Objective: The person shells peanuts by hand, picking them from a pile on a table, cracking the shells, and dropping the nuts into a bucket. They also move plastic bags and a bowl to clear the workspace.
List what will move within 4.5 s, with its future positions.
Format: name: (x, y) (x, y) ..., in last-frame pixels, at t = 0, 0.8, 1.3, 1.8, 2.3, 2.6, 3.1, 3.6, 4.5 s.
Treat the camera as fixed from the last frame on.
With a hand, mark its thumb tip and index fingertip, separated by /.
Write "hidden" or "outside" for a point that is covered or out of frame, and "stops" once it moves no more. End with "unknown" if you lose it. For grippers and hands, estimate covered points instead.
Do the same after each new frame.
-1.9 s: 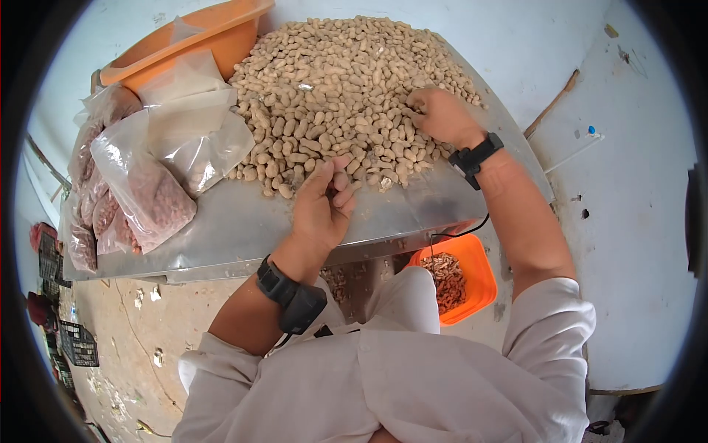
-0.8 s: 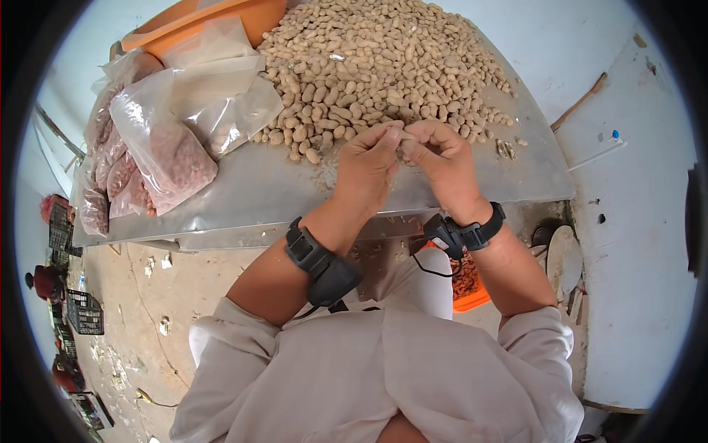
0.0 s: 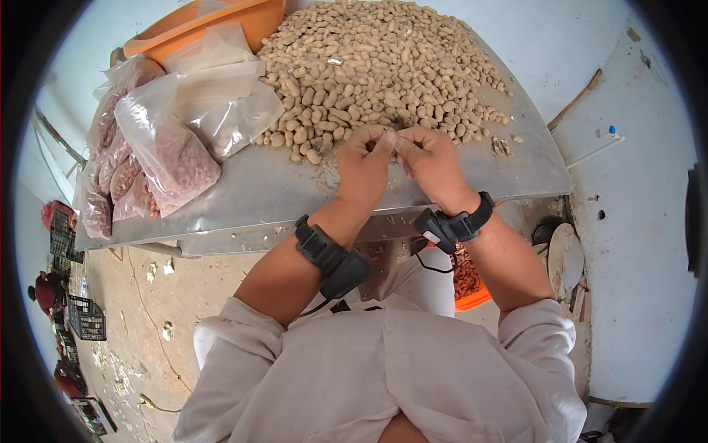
peanut in shell: (394, 135) (393, 119) (382, 119) hidden hidden hidden hidden hidden hidden
peanut in shell: hidden hidden hidden hidden hidden hidden (454, 101) (409, 129) (399, 134)
left hand: (390, 136)/(392, 137) (377, 117)/(393, 118) (380, 121)/(388, 116) (384, 129)/(395, 124) (389, 134)/(401, 131) (394, 136)/(404, 133) (393, 134)/(403, 131) (406, 132)/(411, 123) (392, 130)/(399, 135)
right hand: (396, 140)/(393, 149) (403, 119)/(391, 125) (395, 123)/(390, 113) (478, 98)/(472, 99) (448, 111)/(452, 107) (447, 110)/(454, 107) (452, 106)/(454, 99) (419, 138)/(414, 126) (402, 136)/(397, 146)

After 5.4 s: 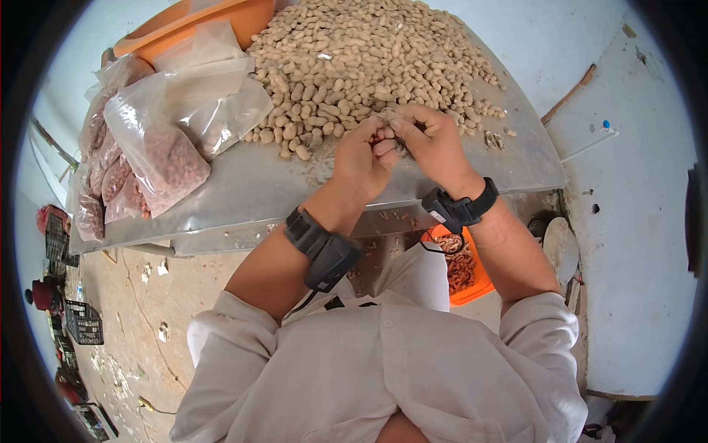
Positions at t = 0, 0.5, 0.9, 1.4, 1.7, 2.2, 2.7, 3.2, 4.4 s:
peanut in shell: (388, 119) (448, 116) hidden hidden hidden hidden hidden hidden hidden
peanut in shell: hidden hidden (472, 111) (436, 107) (392, 113) (382, 117) (375, 115) (375, 110) (407, 111)
left hand: (374, 119)/(381, 124) (393, 118)/(405, 124) (375, 123)/(389, 125) (396, 116)/(401, 108) (392, 118)/(393, 110) (378, 117)/(382, 113) (370, 111)/(374, 110) (361, 109)/(370, 103) (370, 115)/(378, 123)
right hand: (397, 128)/(391, 120) (455, 116)/(446, 106) (479, 109)/(482, 109) (439, 105)/(433, 102) (401, 123)/(392, 117) (389, 124)/(384, 126) (378, 119)/(375, 124) (384, 105)/(377, 112) (414, 117)/(411, 120)

